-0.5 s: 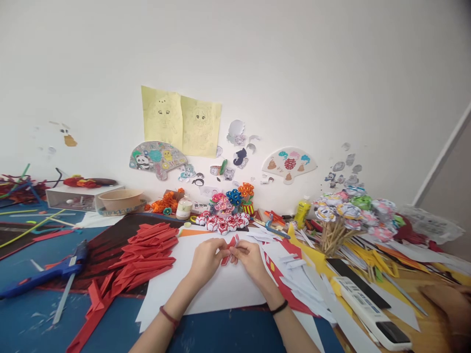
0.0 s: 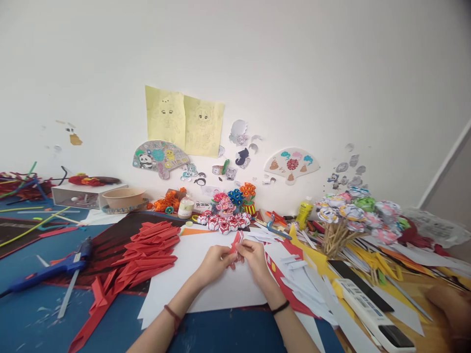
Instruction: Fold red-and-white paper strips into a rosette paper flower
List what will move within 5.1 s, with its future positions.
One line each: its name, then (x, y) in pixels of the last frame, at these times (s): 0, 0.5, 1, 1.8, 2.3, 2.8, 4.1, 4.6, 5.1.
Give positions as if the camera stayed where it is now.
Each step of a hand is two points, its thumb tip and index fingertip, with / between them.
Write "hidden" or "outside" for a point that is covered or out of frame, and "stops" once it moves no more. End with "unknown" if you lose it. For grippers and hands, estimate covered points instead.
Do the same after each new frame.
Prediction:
left hand: (240, 253)/(240, 264) (242, 257)/(241, 273) (241, 255)/(240, 272) (239, 249)/(236, 262) (237, 253)/(235, 263) (234, 244)/(231, 249) unknown
right hand: (236, 243)/(237, 253) (241, 244)/(236, 242) (242, 241)/(235, 239) (238, 241)/(232, 244) (233, 245)/(237, 254) (231, 250)/(233, 258) unknown

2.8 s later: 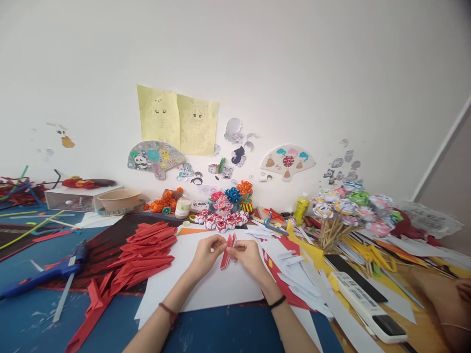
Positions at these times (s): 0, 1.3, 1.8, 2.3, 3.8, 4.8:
red-and-white stack of folded paper strips: (229, 251) hidden hidden (234, 251) (235, 240) (236, 241)

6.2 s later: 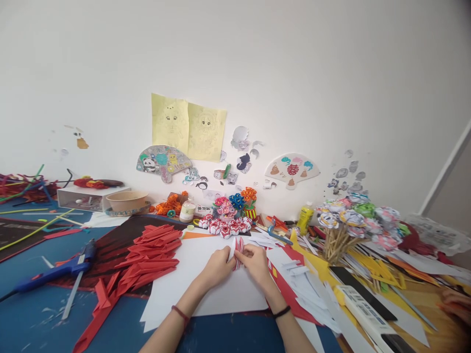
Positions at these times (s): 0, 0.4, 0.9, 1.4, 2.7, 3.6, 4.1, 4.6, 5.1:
folded white paper strip: (232, 248) (234, 247) (235, 246) hidden (232, 254) (230, 261) (230, 262) (233, 256) (232, 258)
folded red paper strip: hidden hidden hidden hidden hidden hidden (201, 229) (232, 242) (230, 244)
left hand: (235, 258)/(233, 253) (236, 256)/(233, 254) (234, 248)/(233, 259) (236, 250)/(237, 259) (238, 244)/(234, 252) (177, 237)/(182, 239) (196, 231)/(198, 233) (228, 244)/(228, 245) (229, 244)/(229, 246)

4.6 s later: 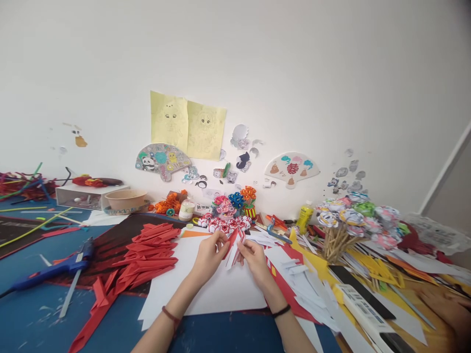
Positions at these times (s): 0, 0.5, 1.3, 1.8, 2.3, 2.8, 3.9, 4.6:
red-and-white stack of folded paper strips: (238, 249) (239, 251) (240, 250) (239, 250) (236, 253) (235, 253) (235, 256) (233, 258)
folded red paper strip: (231, 240) (229, 243) (230, 254) (232, 251) (233, 255) (232, 255) hidden hidden
left hand: (227, 243)/(227, 244) (227, 243)/(228, 244) (234, 247)/(232, 248) (235, 250)/(234, 257) (238, 248)/(234, 248) (237, 245)/(236, 253) (236, 250)/(231, 252) (237, 252)/(232, 255)
right hand: (239, 241)/(239, 253) (238, 242)/(237, 253) (241, 239)/(239, 252) (237, 242)/(238, 256) (235, 244)/(240, 256) (237, 242)/(234, 253) (235, 247)/(240, 261) (235, 250)/(235, 261)

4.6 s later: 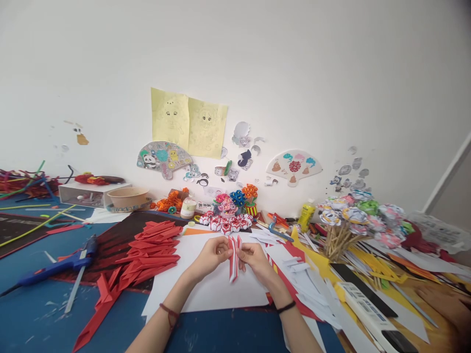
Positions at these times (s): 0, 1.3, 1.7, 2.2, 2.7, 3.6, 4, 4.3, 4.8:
left hand: (239, 250)/(234, 253) (235, 245)/(229, 253) (233, 246)/(227, 256) (233, 247)/(230, 256) (238, 273)/(239, 239) (234, 271)/(238, 233) (234, 271)/(237, 232) (235, 273)/(238, 234) (235, 243)/(234, 245)
right hand: (237, 248)/(237, 259) (236, 246)/(236, 258) (235, 245)/(237, 260) (234, 246)/(241, 258) (239, 244)/(248, 256) (238, 245)/(247, 256) (237, 245)/(247, 256) (236, 246)/(246, 257) (237, 245)/(239, 252)

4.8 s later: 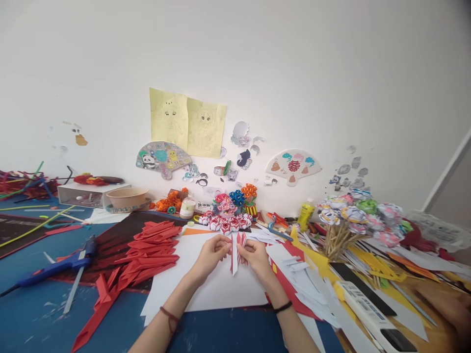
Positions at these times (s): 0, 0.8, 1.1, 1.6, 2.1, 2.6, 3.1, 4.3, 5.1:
red-and-white stack of folded paper strips: (237, 252) (235, 256) (234, 257) (235, 257) (235, 257) (238, 251) (235, 250) (254, 265) (255, 244)
folded white paper strip: hidden hidden hidden hidden hidden hidden hidden (289, 255) (266, 230)
left hand: (234, 243)/(233, 245) (234, 243)/(231, 251) (234, 243)/(227, 250) (234, 245)/(228, 255) (235, 244)/(231, 253) (240, 251)/(234, 265) (233, 247)/(227, 257) (257, 251)/(259, 252) (257, 236)/(256, 230)
right hand: (236, 244)/(238, 252) (233, 249)/(236, 257) (232, 251)/(234, 259) (234, 250)/(236, 261) (234, 249)/(237, 259) (237, 244)/(237, 248) (239, 243)/(237, 254) (248, 240)/(242, 242) (259, 236)/(254, 241)

